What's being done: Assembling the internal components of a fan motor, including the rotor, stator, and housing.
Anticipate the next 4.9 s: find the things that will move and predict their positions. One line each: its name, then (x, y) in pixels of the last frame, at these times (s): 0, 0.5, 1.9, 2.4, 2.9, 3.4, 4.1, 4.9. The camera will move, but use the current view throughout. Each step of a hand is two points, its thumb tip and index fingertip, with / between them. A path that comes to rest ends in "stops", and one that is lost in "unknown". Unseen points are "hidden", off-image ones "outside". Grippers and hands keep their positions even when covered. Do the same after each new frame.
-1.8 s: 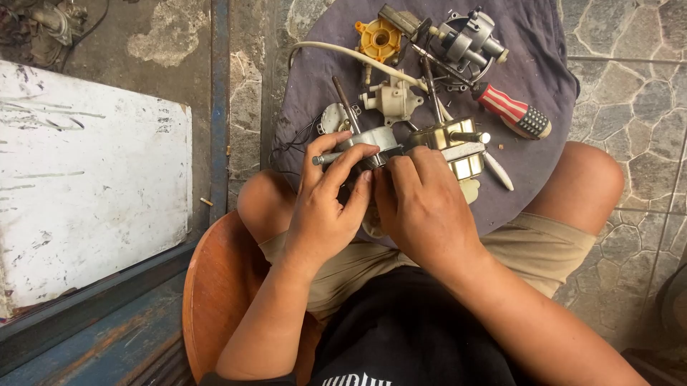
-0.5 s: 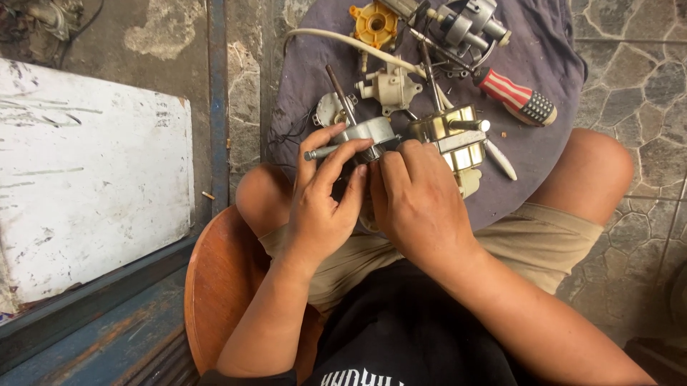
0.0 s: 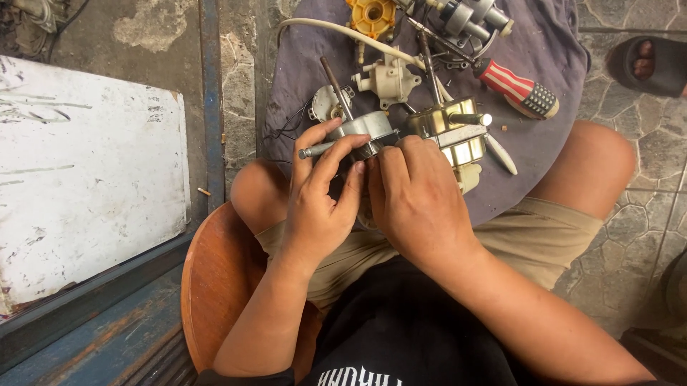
silver fan motor: (363, 143) (362, 140) (363, 146) (363, 145) (362, 147) (356, 149) (354, 154) (356, 156)
left hand: (360, 162)/(364, 139) (359, 161)/(363, 138) (361, 169)/(364, 142) (371, 166)/(362, 143) (361, 171)/(343, 154) (368, 181)/(311, 131) (382, 193)/(326, 114) (382, 189)/(345, 125)
right hand: (378, 158)/(389, 163) (378, 154)/(390, 161) (389, 159)/(381, 134) (383, 152)/(371, 135) (377, 167)/(368, 135) (381, 164)/(369, 144) (379, 174)/(366, 139) (395, 185)/(364, 147)

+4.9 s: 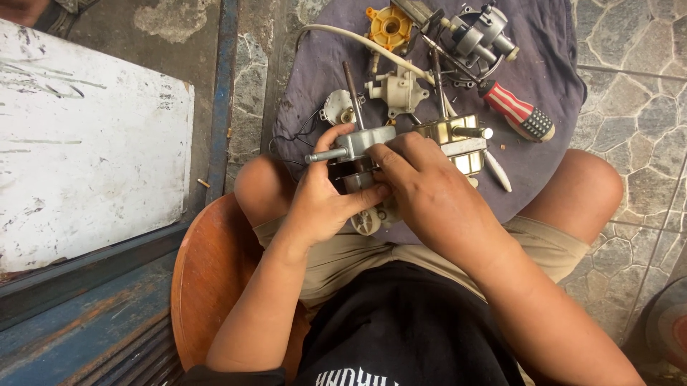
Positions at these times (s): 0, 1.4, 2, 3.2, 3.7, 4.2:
silver fan motor: (363, 159) (347, 157) (362, 173) (367, 170) (364, 169) (357, 160)
left hand: (385, 191)/(355, 129) (380, 195)/(324, 158) (382, 208)/(341, 179) (379, 223)/(324, 148) (372, 216)/(337, 140) (348, 207)/(340, 123)
right hand: (397, 189)/(372, 150) (399, 191)/(395, 141) (409, 186)/(403, 143) (385, 205)/(403, 129) (381, 206)/(394, 135) (383, 204)/(393, 139)

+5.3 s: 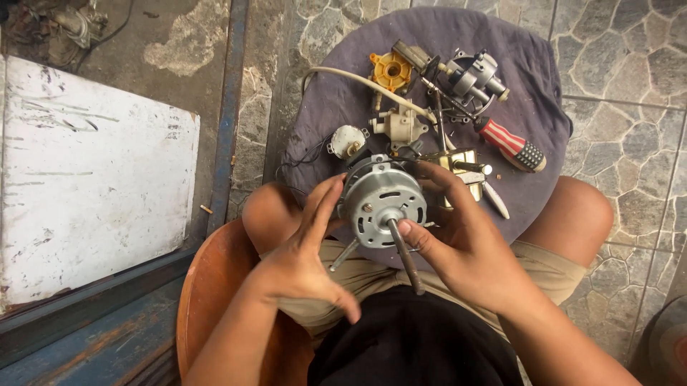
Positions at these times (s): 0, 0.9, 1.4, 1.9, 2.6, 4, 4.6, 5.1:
silver fan motor: (382, 200) (380, 183) (379, 176) (382, 175) (374, 181) (379, 188) (379, 192) (373, 190)
left hand: (354, 322)/(336, 184) (387, 233)/(358, 165) (393, 226)/(362, 157) (396, 219)/(362, 159) (393, 213)/(365, 171) (404, 227)/(390, 182) stops
right hand: (404, 228)/(416, 166) (407, 211)/(392, 155) (413, 205)/(397, 164) (416, 204)/(400, 163) (491, 163)/(484, 153) (472, 187)/(480, 181) (475, 235)/(479, 225) (420, 225)/(405, 202)

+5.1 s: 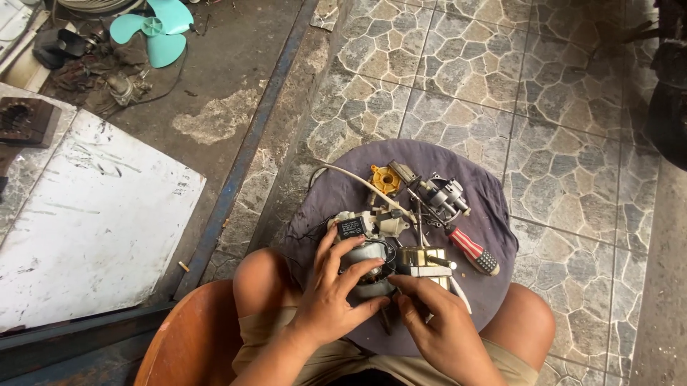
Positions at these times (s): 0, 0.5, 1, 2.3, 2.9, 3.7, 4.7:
left hand: (387, 297)/(379, 263) (380, 280)/(379, 260) (375, 285)/(375, 261) (381, 285)/(375, 267) (382, 280)/(378, 264) (374, 289)/(368, 267) (376, 287)/(372, 267)
right hand: (400, 300)/(389, 280) (398, 292)/(394, 272) (396, 288)/(389, 274) (399, 295)/(403, 295) (406, 287)/(406, 285) (390, 290)/(401, 296) (392, 296)/(388, 284)

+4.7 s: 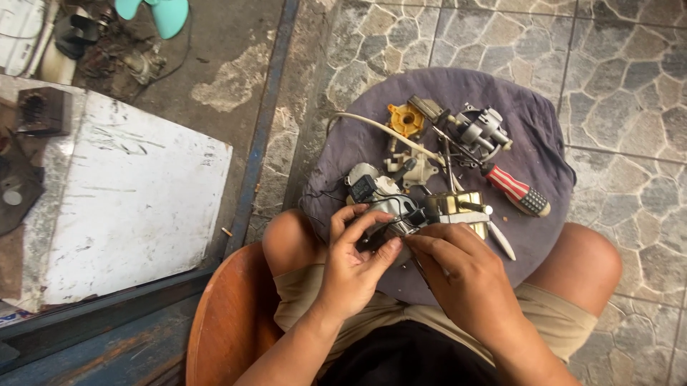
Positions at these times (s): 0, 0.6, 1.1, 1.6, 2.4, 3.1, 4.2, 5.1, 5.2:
silver fan motor: (390, 214) (392, 212) (392, 214) (392, 214) (389, 216) (392, 224) stops
left hand: (396, 243)/(391, 222) (396, 242)/(391, 219) (397, 242)/(392, 220) (398, 240)/(390, 218) (403, 249)/(387, 221) (411, 267)/(384, 212) (413, 245)/(403, 220) stops
right hand: (414, 252)/(407, 240) (414, 244)/(408, 239) (416, 242)/(411, 240) (416, 240)/(423, 234) (407, 236)/(400, 213) (413, 243)/(415, 212) (437, 253)/(437, 242) (424, 253)/(421, 233) (425, 251)/(421, 231)

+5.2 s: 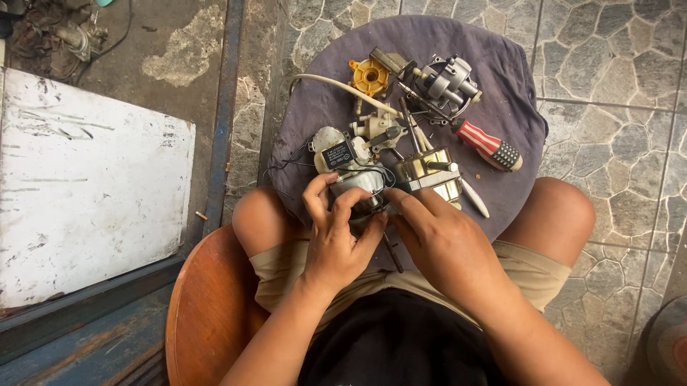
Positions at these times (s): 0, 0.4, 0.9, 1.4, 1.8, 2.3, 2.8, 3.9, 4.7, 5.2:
silver fan motor: (362, 191) (365, 190) (356, 196) (356, 196) (335, 176) (354, 185) (342, 185) (347, 188) (351, 188) (361, 186)
stars-and-stripes screwdriver: (480, 140) (480, 140) (480, 140) (480, 140) (480, 140) (480, 140) (480, 140) (468, 156) stops
left hand: (382, 215)/(366, 198) (383, 215)/(373, 195) (351, 228)/(347, 206) (346, 230)/(343, 209) (318, 206)/(308, 182) (343, 215)/(335, 192) (331, 214)/(321, 192) (336, 219)/(328, 196) (345, 218)/(335, 196) (358, 216)/(350, 195)
right hand: (395, 217)/(390, 196) (424, 214)/(423, 194) (503, 174)/(503, 168) (500, 162)/(508, 153) (486, 178)/(479, 163) (435, 211)/(451, 177) (482, 181)/(477, 171) (455, 174)/(467, 150) (467, 142)/(472, 129) (422, 193)/(431, 177)

